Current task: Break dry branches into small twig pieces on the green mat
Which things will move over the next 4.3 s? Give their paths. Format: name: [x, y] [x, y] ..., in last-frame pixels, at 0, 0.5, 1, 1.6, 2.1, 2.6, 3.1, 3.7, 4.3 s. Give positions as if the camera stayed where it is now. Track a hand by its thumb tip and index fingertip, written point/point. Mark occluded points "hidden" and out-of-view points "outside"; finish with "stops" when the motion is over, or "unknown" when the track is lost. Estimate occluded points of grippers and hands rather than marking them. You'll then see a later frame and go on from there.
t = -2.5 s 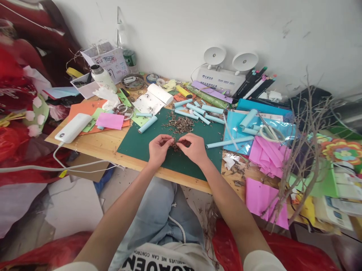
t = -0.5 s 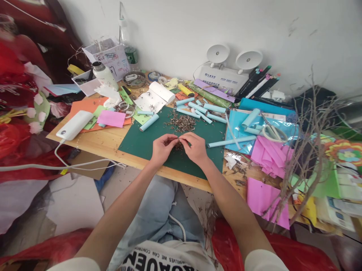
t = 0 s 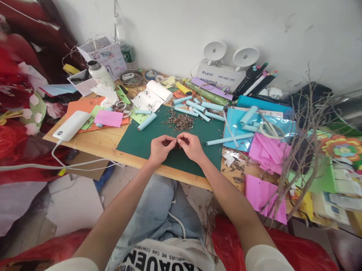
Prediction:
left hand: [177, 141]/[176, 141] [177, 140]/[178, 140] [176, 141]/[178, 140] [176, 140]/[175, 137] [175, 139]/[171, 139] [174, 138]/[174, 134] [176, 139]/[175, 134] [176, 140]/[176, 140] [174, 137]/[175, 138]

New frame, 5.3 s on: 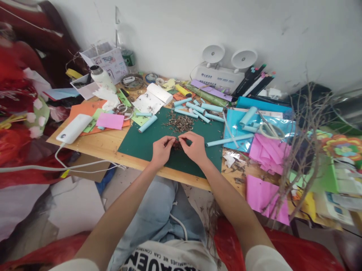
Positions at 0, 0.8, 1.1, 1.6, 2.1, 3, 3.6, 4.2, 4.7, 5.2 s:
left hand: [174, 139]/[176, 140] [176, 141]/[178, 142] [175, 139]/[177, 140] [176, 141]/[177, 143] [173, 138]/[176, 139] [177, 141]/[178, 144] [173, 139]/[175, 138] [170, 111]/[174, 111] [172, 114]/[172, 115] [170, 110]/[172, 109]

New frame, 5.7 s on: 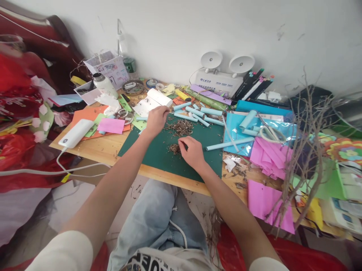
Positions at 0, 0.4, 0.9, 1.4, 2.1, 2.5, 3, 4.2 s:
thin brown twig: [170, 111] [180, 124] [183, 136] [179, 140] stops
left hand: [167, 112]/[171, 113] [179, 123]/[177, 123] [183, 136]/[183, 135] [178, 142]/[178, 141] [178, 143]/[177, 142] [176, 142]/[175, 141] [175, 144]/[176, 143] [179, 143]/[178, 141]
right hand: [181, 142]/[177, 142] [183, 138]/[185, 129] [184, 138]/[183, 139] [181, 140]/[178, 138] [181, 142]/[178, 144] stops

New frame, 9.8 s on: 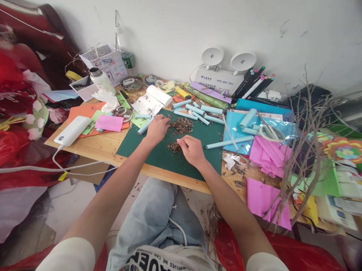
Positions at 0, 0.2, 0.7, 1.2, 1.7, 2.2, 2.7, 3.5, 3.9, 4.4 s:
short brown twig: hidden hidden [165, 124] [166, 124] [179, 134] [178, 136] [179, 138] [177, 141] stops
left hand: [168, 124]/[171, 122] [169, 122]/[171, 123] [163, 126]/[165, 123] [165, 125]/[166, 127] [176, 137]/[178, 138] [176, 139]/[177, 139] [179, 139]/[180, 140] [177, 143]/[176, 142] stops
right hand: [179, 140]/[179, 147] [178, 141]/[179, 147] [177, 142]/[178, 148] [177, 142]/[178, 148] [182, 137]/[181, 132] [184, 136]/[180, 134] [181, 138]/[178, 140] [181, 141]/[176, 143] [180, 139]/[176, 139] [179, 141]/[176, 143]

